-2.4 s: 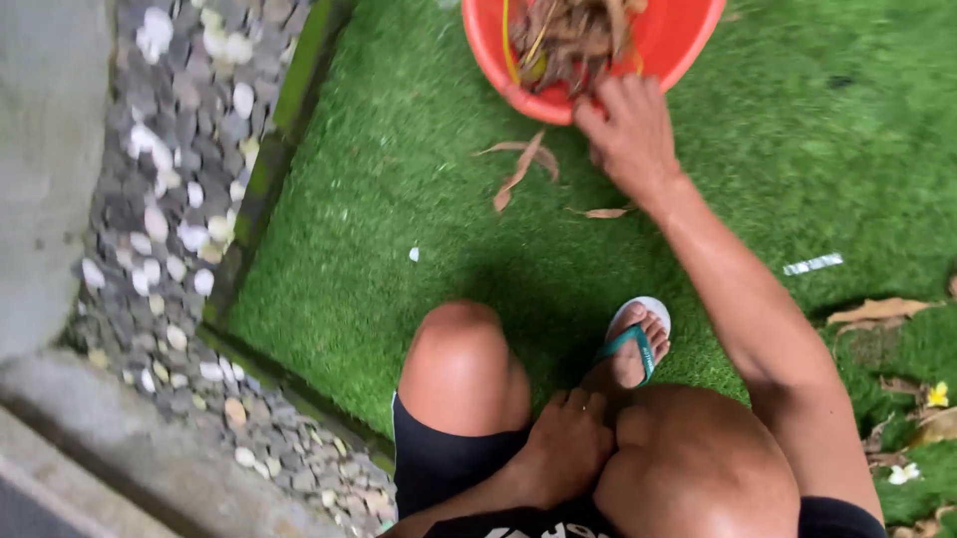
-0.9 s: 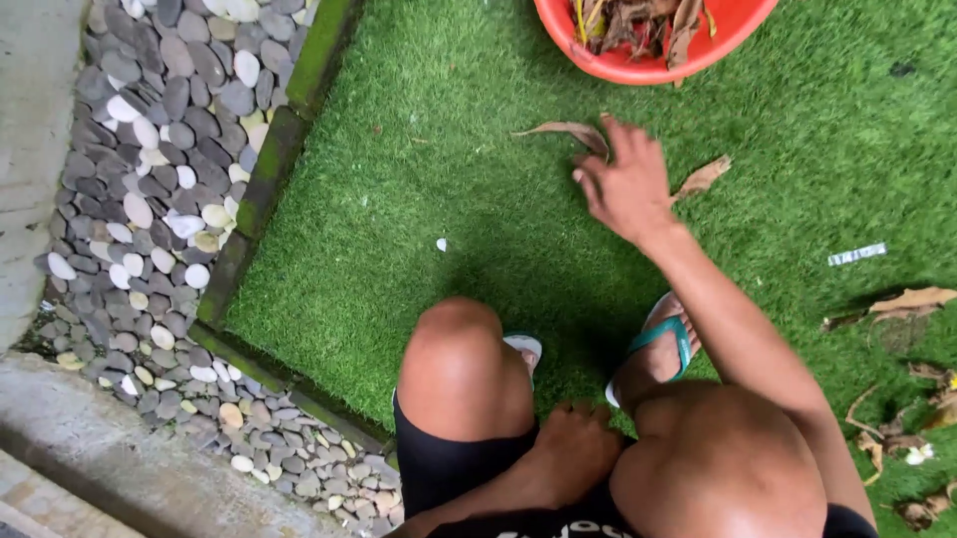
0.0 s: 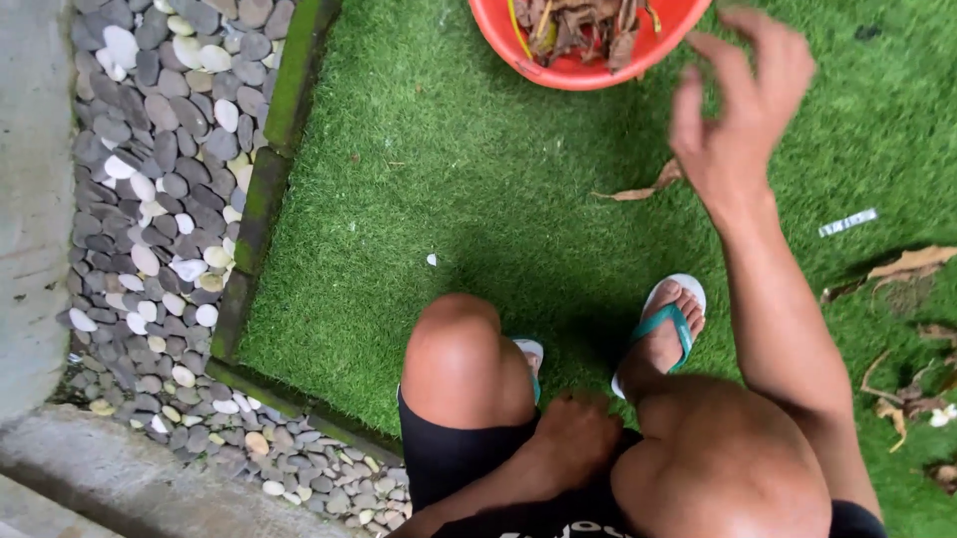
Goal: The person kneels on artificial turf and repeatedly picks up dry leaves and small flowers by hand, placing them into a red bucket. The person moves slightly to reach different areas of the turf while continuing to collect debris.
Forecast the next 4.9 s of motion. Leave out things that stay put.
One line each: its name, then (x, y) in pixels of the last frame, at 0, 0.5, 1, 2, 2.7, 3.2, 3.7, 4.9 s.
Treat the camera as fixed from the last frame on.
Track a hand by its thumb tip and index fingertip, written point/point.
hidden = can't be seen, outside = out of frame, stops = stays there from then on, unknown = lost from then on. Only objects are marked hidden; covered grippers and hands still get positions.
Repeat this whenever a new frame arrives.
tan dry leaf with stem: (655, 182) (640, 198) (612, 12) (612, 10) (612, 10) (612, 10) (612, 10) hidden
left hand: (608, 440)/(606, 436) (633, 449)/(613, 442) (619, 445)/(610, 446) (737, 382)/(700, 382) (777, 310)/(762, 308) (766, 317)/(754, 318) (757, 322)/(742, 310) (756, 308)/(742, 290)
right hand: (685, 71)/(683, 49) (639, 205)/(648, 212) (630, 47)/(625, 24) outside outside outside outside outside

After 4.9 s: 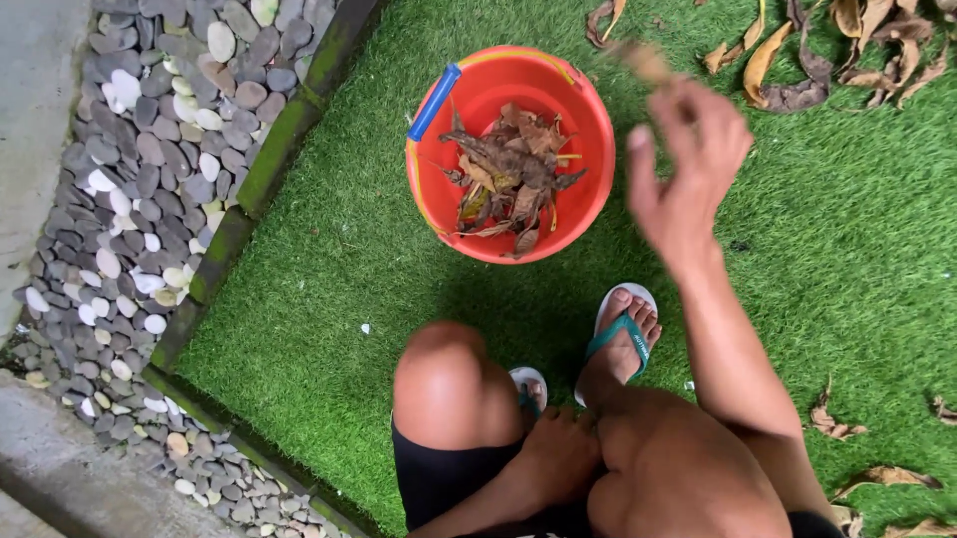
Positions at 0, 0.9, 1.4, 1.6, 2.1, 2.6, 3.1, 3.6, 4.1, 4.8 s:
red plastic bucket: (511, 154) (511, 154) (511, 154) (511, 154) (511, 154) (511, 154) (511, 154) (511, 154) (536, 160) outside
curled grey-brown leaf: (597, 24) (597, 24) (597, 24) (608, 28) (607, 31) (557, 155) (534, 152) hidden hidden hidden
slender orange-brown leaf: (616, 12) (616, 12) (616, 12) (616, 12) (616, 12) (616, 12) outside (615, 67) (536, 166) hidden
left hand: (597, 457)/(596, 435) (620, 437)/(607, 423) (615, 377)/(593, 376) (619, 381)/(596, 377) (620, 401)/(597, 389) (631, 414)/(607, 400) (623, 386)/(600, 382) (625, 406)/(604, 392) (624, 429)/(601, 412) (637, 464)/(619, 447)
right hand: (640, 127)/(653, 101) (661, 124)/(632, 119) (607, 53)/(614, 22) (613, 58)/(621, 29) (594, 91)/(603, 56) (600, 160)/(590, 153) (652, 64)/(648, 38) (638, 103)/(643, 48) (637, 179)/(641, 141) outside

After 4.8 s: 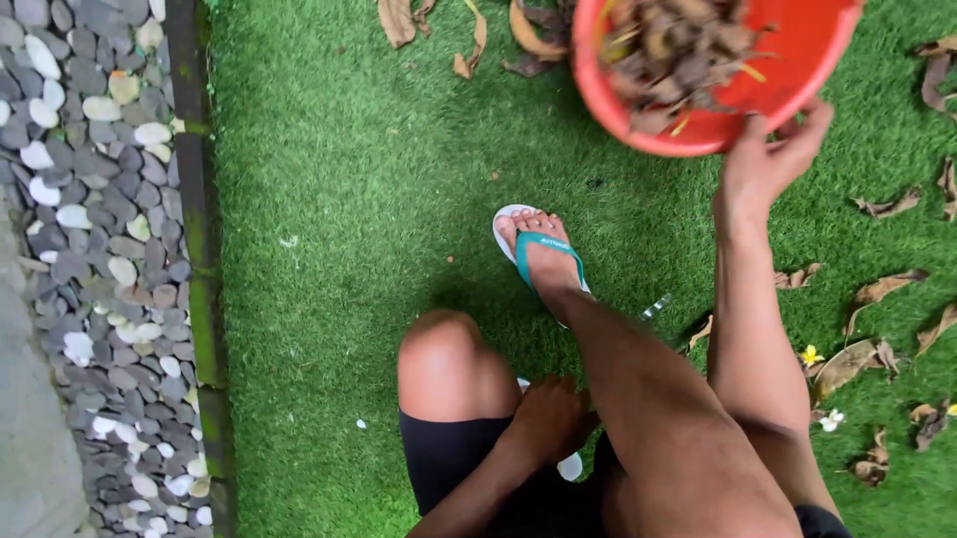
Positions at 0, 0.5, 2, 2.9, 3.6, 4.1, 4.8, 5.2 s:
red plastic bucket: (713, 45) (786, 38) stops
curved yellow-orange leaf: (526, 33) (526, 33) outside (760, 31) (760, 31) (760, 31) hidden hidden
broad brown dry leaf: hidden hidden outside outside outside (668, 18) outside outside
left hand: (597, 412)/(580, 405) (586, 389)/(578, 388) (539, 309)/(512, 298) (527, 337)/(518, 337) (539, 303)/(514, 297) (540, 319)/(516, 314) (534, 306)/(512, 304) (525, 298)/(511, 300)
right hand: (753, 128)/(782, 102) (745, 140)/(735, 143) (720, 13)/(710, 24) (562, 43)/(568, 29) (557, 9)/outside (678, 46)/(692, 27) outside outside/(535, 10)

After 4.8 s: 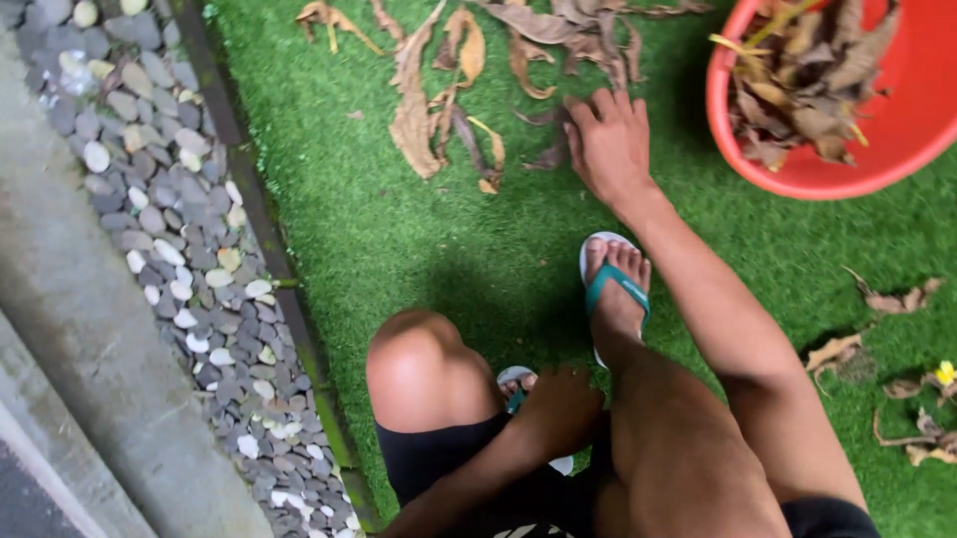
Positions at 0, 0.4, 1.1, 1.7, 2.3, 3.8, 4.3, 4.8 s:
curled orange-brown leaf: (525, 67) (521, 86) (836, 86) (809, 68) hidden hidden hidden hidden
curved dark purple-grey leaf: (552, 143) (552, 143) (552, 143) (552, 143) (569, 138) (790, 53) stops
right hand: (570, 123)/(567, 100) (546, 131)/(546, 141) (789, 130)/(826, 97) (743, 140)/(733, 137) (569, 160)/(571, 158) (505, 147)/(508, 128) (502, 143)/(512, 136) (506, 155)/(497, 143)

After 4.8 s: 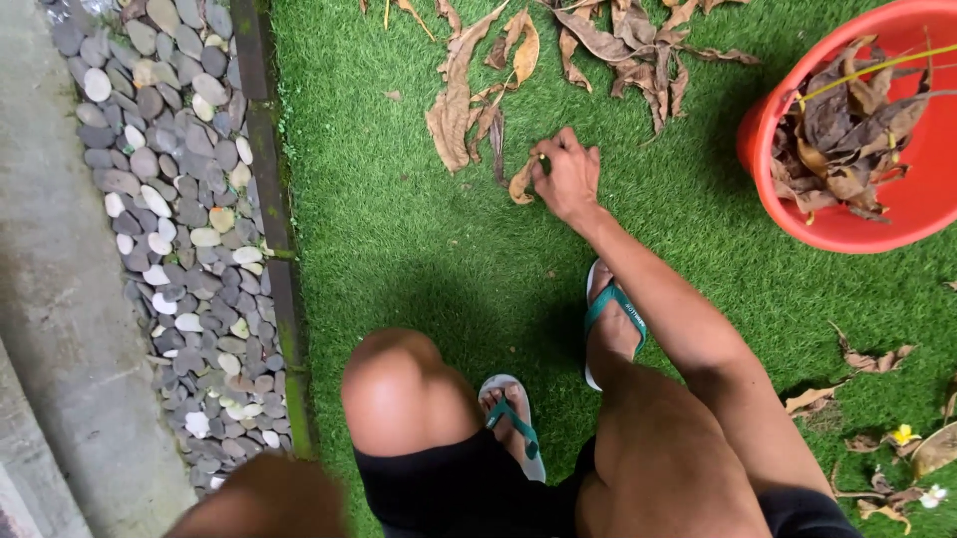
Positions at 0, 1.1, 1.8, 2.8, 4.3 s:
small orange leaf with yellow stem: (523, 181) (786, 191) stops
thin curved brown leaf: (677, 87) (677, 87) (752, 119) hidden hidden
crumpled brown dry leaf: (644, 81) (644, 81) (644, 81) (634, 102) (838, 144)
right hand: (541, 170)/(533, 157) (659, 151)/(669, 117) (711, 173)/(733, 140) (636, 146)/(654, 115) (782, 194)/(853, 177)

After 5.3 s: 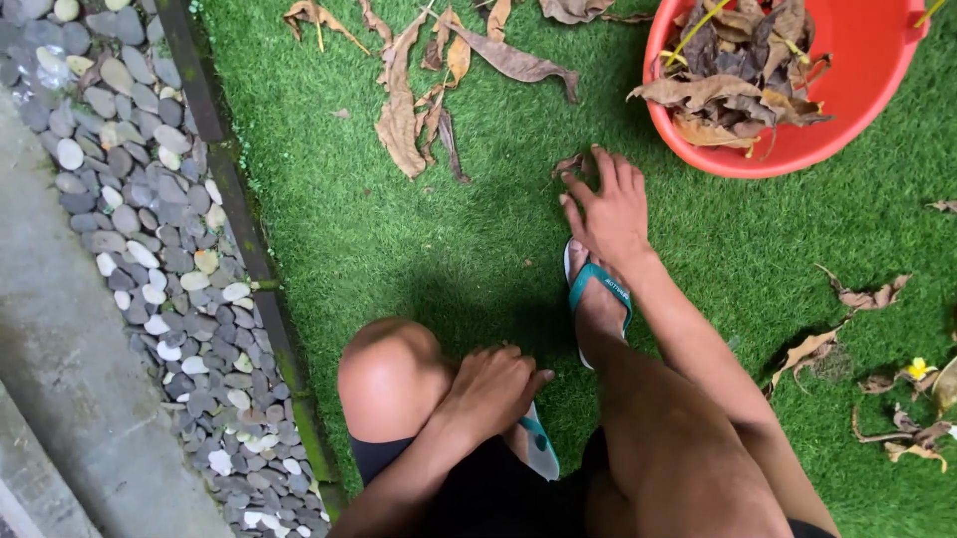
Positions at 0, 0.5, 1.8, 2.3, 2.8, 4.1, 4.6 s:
long grey-brown dry leaf: (516, 63) (516, 63) (689, 128) (816, 72) stops
small brown leaf fragment: (570, 166) (666, 134) hidden hidden hidden hidden hidden
thin dark grey leaf: (450, 145) (450, 145) (450, 145) (450, 145) (450, 145) (450, 145) (494, 111)
left hand: (550, 374)/(520, 388) (552, 379)/(527, 386) (550, 377)/(524, 384) (547, 381)/(521, 388) (527, 379)/(507, 389) (544, 377)/(521, 385) (530, 380)/(507, 391)
right hand: (567, 197)/(569, 183) (656, 165)/(654, 143) (660, 148)/(683, 105) (563, 156)/(565, 145) (485, 95)/(497, 58) (458, 179)/(445, 154) (486, 160)/(497, 131)

